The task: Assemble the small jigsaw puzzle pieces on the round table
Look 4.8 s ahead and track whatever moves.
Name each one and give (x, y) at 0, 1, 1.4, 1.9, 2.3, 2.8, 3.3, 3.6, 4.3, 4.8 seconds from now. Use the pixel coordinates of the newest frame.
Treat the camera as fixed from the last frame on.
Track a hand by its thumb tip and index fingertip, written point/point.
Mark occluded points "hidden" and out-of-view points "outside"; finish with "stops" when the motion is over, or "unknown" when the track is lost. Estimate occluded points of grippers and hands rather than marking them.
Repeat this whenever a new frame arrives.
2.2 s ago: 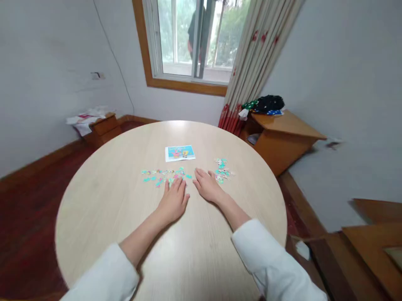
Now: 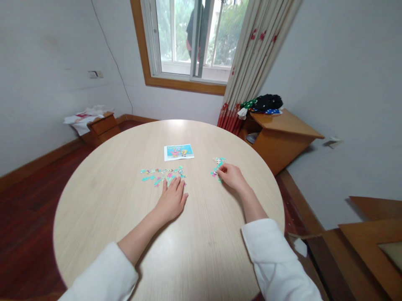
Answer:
teal jigsaw piece: hidden hidden (216, 172) (204, 175) (197, 180) stops
pink jigsaw piece: hidden hidden hidden hidden hidden hidden (212, 176) (209, 175) (202, 175) (187, 184)
pink, white and dark jigsaw piece: hidden hidden hidden hidden hidden hidden hidden (212, 173) (204, 172) (190, 183)
left hand: (185, 193)/(185, 182) (185, 193)/(185, 182) (185, 193)/(184, 182) (186, 193)/(187, 182) (186, 194)/(189, 185) (186, 194)/(189, 185) (186, 194)/(188, 185) (186, 194)/(189, 185) (187, 187)/(189, 185) (184, 184)/(187, 187)
right hand: (220, 171)/(218, 173) (210, 172)/(207, 174) (218, 174)/(216, 175) (205, 173)/(206, 178) (197, 179)/(202, 184) (212, 177)/(213, 174) (211, 177)/(213, 176) (209, 175)/(210, 174) (201, 173)/(200, 173) (185, 185)/(184, 184)

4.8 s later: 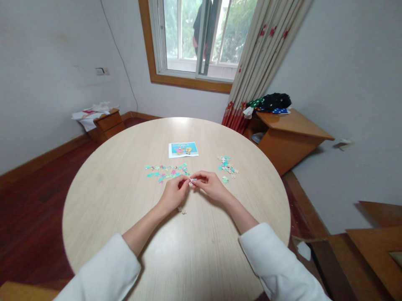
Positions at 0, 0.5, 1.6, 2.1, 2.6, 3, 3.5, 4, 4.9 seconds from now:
pink, white and dark jigsaw piece: (194, 181) (201, 173) stops
pale multicolored jigsaw piece: (183, 212) (187, 194) (178, 186) (173, 186) stops
left hand: (189, 181)/(192, 184) (189, 192)/(185, 195) (180, 185)/(180, 189) (163, 169)/(162, 168) (134, 171)/(135, 172) (133, 168)/(134, 170) (144, 165)/(145, 166) stops
right hand: (190, 183)/(189, 181) (201, 172)/(199, 171) (201, 171)/(200, 169) (201, 172)/(199, 171) (233, 166)/(229, 164) (223, 168)/(223, 165) (219, 166)/(217, 167) (206, 175)/(206, 176) (223, 169)/(222, 165)

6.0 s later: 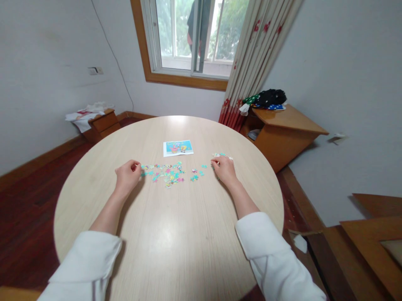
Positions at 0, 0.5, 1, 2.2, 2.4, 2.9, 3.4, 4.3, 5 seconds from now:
teal and yellow jigsaw piece: hidden hidden hidden hidden (216, 165) (197, 177) stops
turquoise jigsaw piece: hidden hidden hidden hidden hidden hidden (224, 165) (202, 173) (203, 173)
right hand: (213, 162)/(210, 163) (215, 168)/(215, 168) (206, 176)/(203, 176) (226, 160)/(223, 162) (214, 162)/(212, 161) (196, 179)/(196, 179) (223, 166)/(223, 167) (199, 173)/(203, 175) (226, 163)/(224, 165)

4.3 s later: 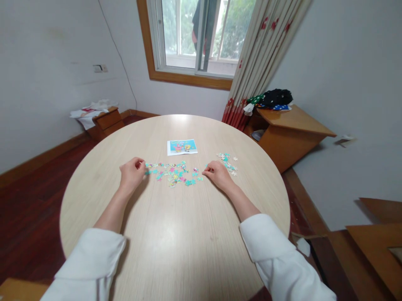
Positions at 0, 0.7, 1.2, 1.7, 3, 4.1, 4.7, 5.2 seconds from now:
teal patterned jigsaw piece: hidden (229, 162) (227, 164) (212, 167) (208, 183) stops
dark patterned jigsaw piece: hidden hidden hidden hidden (226, 163) (200, 161) stops
right hand: (203, 172)/(206, 174) (230, 163)/(227, 165) (226, 167)/(227, 165) (211, 169)/(210, 165) (228, 163)/(225, 164) (209, 164)/(204, 164) (221, 164)/(217, 160) (220, 162)/(216, 161)

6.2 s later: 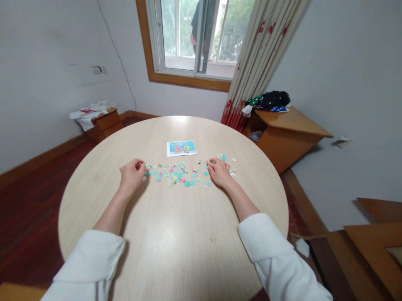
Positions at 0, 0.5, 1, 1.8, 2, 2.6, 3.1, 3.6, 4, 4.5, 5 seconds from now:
red and white patterned jigsaw piece: hidden hidden hidden hidden hidden hidden (222, 157) (209, 162) (202, 168) stops
right hand: (208, 166)/(203, 166) (222, 162)/(219, 159) (219, 162)/(217, 161) (214, 162)/(210, 159) (221, 161)/(218, 160) (221, 162)/(217, 162) (221, 160)/(218, 160) (211, 164)/(208, 163) (202, 169)/(200, 169) (200, 170)/(199, 172) (218, 162)/(216, 156)

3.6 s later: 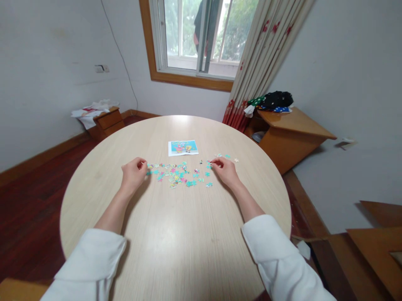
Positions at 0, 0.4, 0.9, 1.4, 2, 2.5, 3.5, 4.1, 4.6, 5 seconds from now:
red and white patterned jigsaw piece: (210, 162) (203, 168) stops
right hand: (213, 164)/(210, 163) (204, 169)/(202, 169) (202, 170)/(200, 172) (219, 163)/(218, 157) (218, 161)/(215, 164) (222, 160)/(219, 163) (193, 170)/(189, 170) (193, 170)/(190, 169) (236, 161)/(232, 158) (235, 162)/(233, 162)

